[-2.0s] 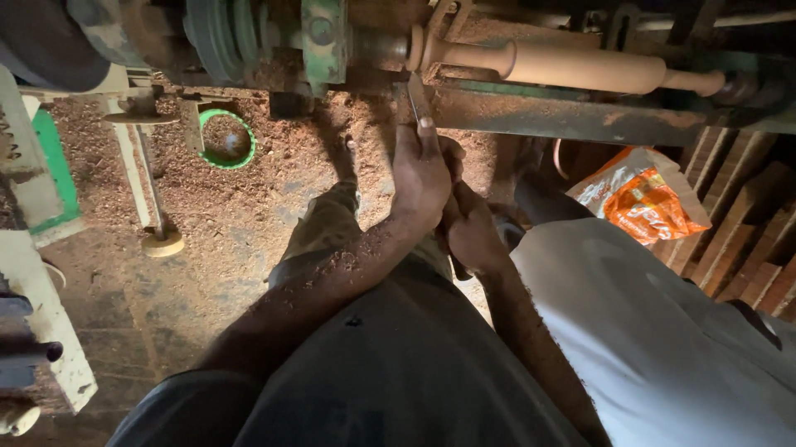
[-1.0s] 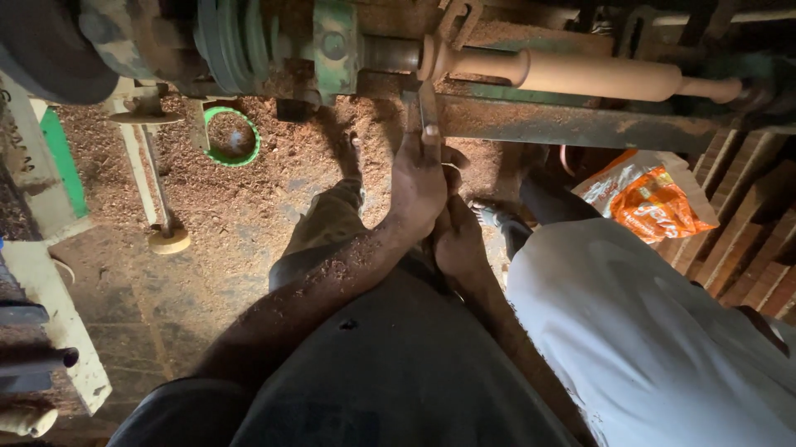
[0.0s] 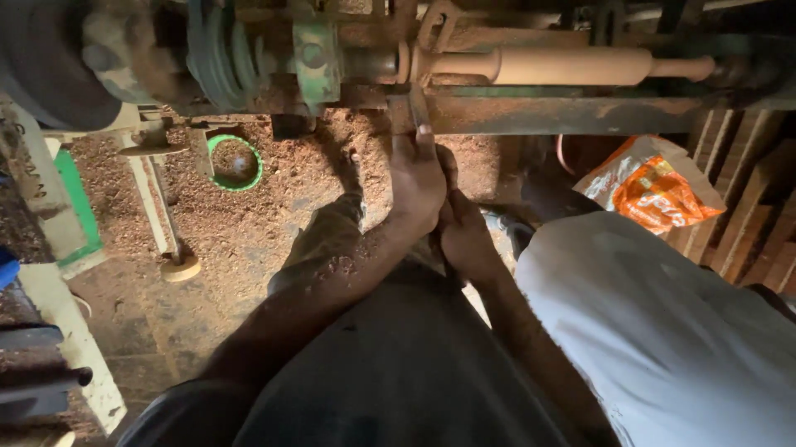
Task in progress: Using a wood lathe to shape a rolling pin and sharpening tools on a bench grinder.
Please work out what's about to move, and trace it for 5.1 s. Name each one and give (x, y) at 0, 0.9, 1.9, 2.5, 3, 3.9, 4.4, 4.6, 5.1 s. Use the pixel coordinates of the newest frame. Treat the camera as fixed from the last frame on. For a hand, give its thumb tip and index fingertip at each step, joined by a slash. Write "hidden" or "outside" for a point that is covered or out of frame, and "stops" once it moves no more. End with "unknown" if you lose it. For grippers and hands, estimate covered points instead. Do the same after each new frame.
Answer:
pointed turning chisel with dark handle: (434, 183) (428, 182) (449, 182) (436, 183) (453, 181) (437, 179) (439, 180) (429, 180) (442, 179)
left hand: (424, 127)/(432, 139) (430, 132)/(440, 142) (435, 129)/(442, 140) (431, 129)/(450, 143) (434, 125)/(440, 135) (425, 124)/(440, 143) (435, 131)/(448, 148) (429, 130)/(444, 149) (436, 128)/(452, 146)
right hand: (439, 190)/(427, 201) (435, 193)/(430, 186) (458, 192)/(449, 187) (438, 195)/(423, 195) (462, 182)/(452, 206) (437, 201)/(437, 187) (439, 191)/(430, 196) (427, 202)/(420, 209) (448, 194)/(445, 189)

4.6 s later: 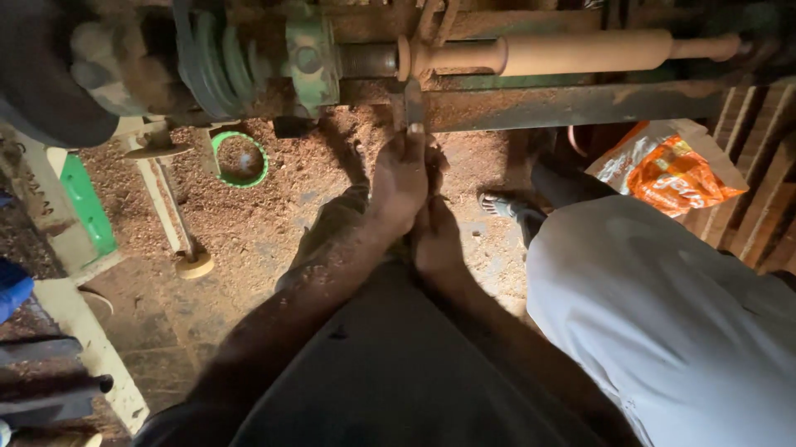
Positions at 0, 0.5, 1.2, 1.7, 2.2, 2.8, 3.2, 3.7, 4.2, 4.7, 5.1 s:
pointed turning chisel with dark handle: (417, 178) (430, 175) (429, 176) (461, 176) (502, 230) (321, 286) outside outside outside stops
left hand: (415, 125)/(433, 144) (423, 123)/(441, 141) (429, 125)/(446, 145) (446, 156)/(450, 155) (349, 236)/(351, 229) (283, 346)/(283, 328) outside outside outside outside outside
right hand: (417, 200)/(411, 207) (439, 191)/(436, 185) (430, 202)/(432, 180) (461, 231)/(475, 212) (523, 259)/(533, 248) (342, 326)/(331, 292) outside outside outside outside (132, 442)/(137, 435)

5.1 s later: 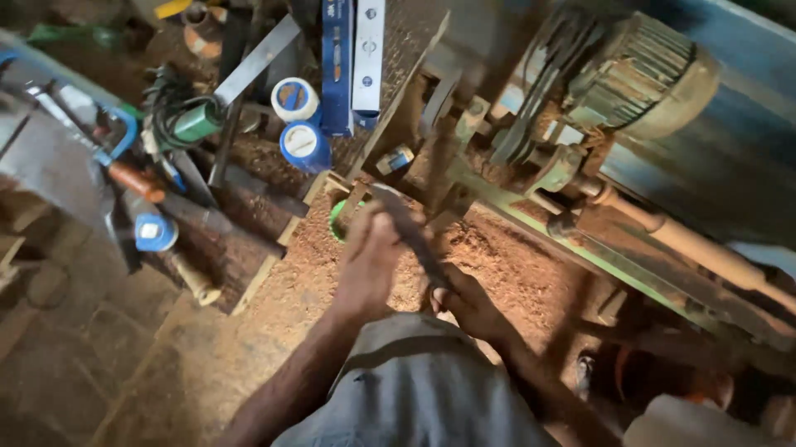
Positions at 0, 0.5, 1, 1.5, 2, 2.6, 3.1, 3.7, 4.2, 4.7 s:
flat round-nosed steel chisel: (423, 252) (494, 244) (463, 184) (457, 186) (453, 185) (450, 190) (464, 186) (481, 188) (484, 181) (488, 174)
left hand: (384, 231)/(396, 220) (472, 198)/(488, 199) (459, 172)/(465, 176) (457, 174)/(460, 183) (455, 172)/(458, 177) (449, 176)/(446, 176) (460, 175)/(466, 179) (470, 178)/(478, 181) (473, 179)/(480, 180) (472, 170)/(483, 172)
right hand: (431, 295)/(424, 297) (484, 250)/(474, 253) (459, 181)/(453, 184) (455, 187)/(448, 192) (452, 191)/(442, 187) (447, 193)/(438, 192) (460, 190)/(454, 198) (473, 188)/(471, 189) (479, 181)/(484, 179) (481, 175)/(492, 169)

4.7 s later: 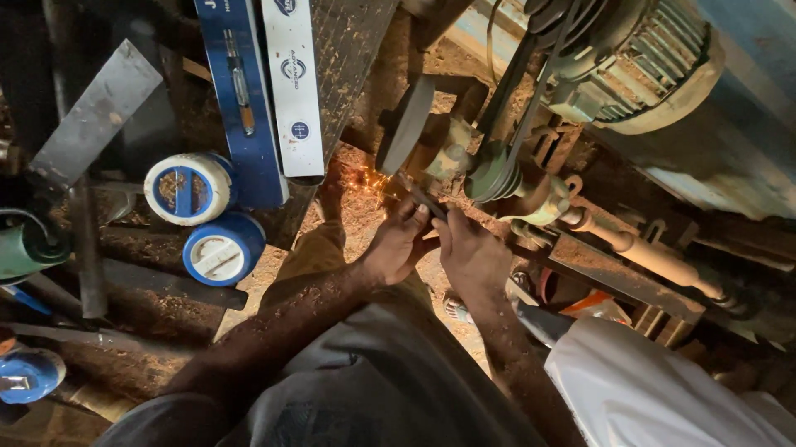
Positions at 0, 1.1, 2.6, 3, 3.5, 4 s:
flat round-nosed steel chisel: (445, 220) (461, 229) (452, 222) (434, 220) (504, 309) (570, 332)
left hand: (423, 206)/(438, 205) (412, 203)/(433, 196) (417, 198)/(429, 196) (410, 201)/(417, 197) (481, 272)/(489, 267) (576, 298)/(573, 297)
right hand: (437, 221)/(449, 207) (417, 214)/(425, 212) (434, 209)/(447, 213) (420, 215)/(417, 218) (489, 308)/(506, 286) (562, 353)/(587, 332)

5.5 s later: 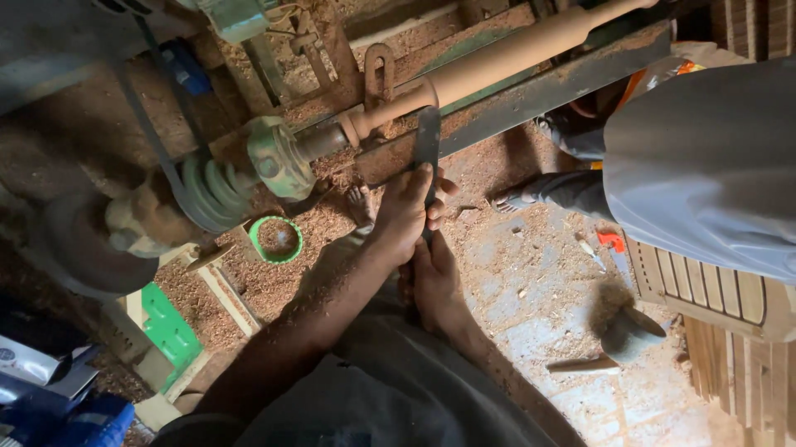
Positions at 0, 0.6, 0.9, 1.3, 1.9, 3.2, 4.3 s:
left hand: (426, 166)/(440, 176) (422, 160)/(437, 171) (422, 159)/(435, 168) (420, 159)/(435, 168) (423, 158)/(441, 169) (427, 156)/(440, 159) (430, 154)/(446, 171)
right hand: (417, 237)/(408, 244) (418, 230)/(412, 242) (420, 228)/(413, 243) (424, 229)/(418, 244) (423, 233)/(419, 247) (449, 218)/(446, 234) (432, 219)/(423, 224)

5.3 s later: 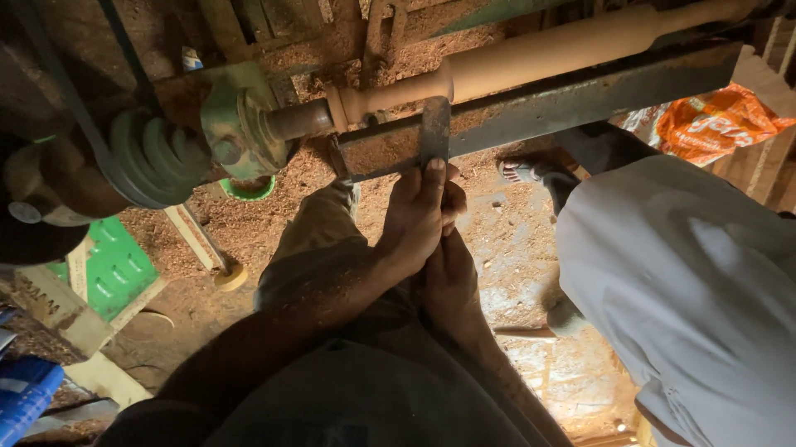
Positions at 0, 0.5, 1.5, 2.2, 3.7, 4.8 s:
flat round-nosed steel chisel: (432, 199) (431, 201) (432, 209) (428, 210) (429, 212) (538, 254)
left hand: (437, 159)/(457, 177) (434, 160)/(452, 179) (426, 167)/(439, 176) (431, 171)/(445, 183) (404, 166)/(415, 165) (433, 70)/(424, 70)
right hand: (434, 234)/(421, 231) (432, 238)/(422, 235) (425, 253)/(421, 230) (425, 242)/(413, 237) (440, 230)/(431, 239) (533, 275)/(528, 280)

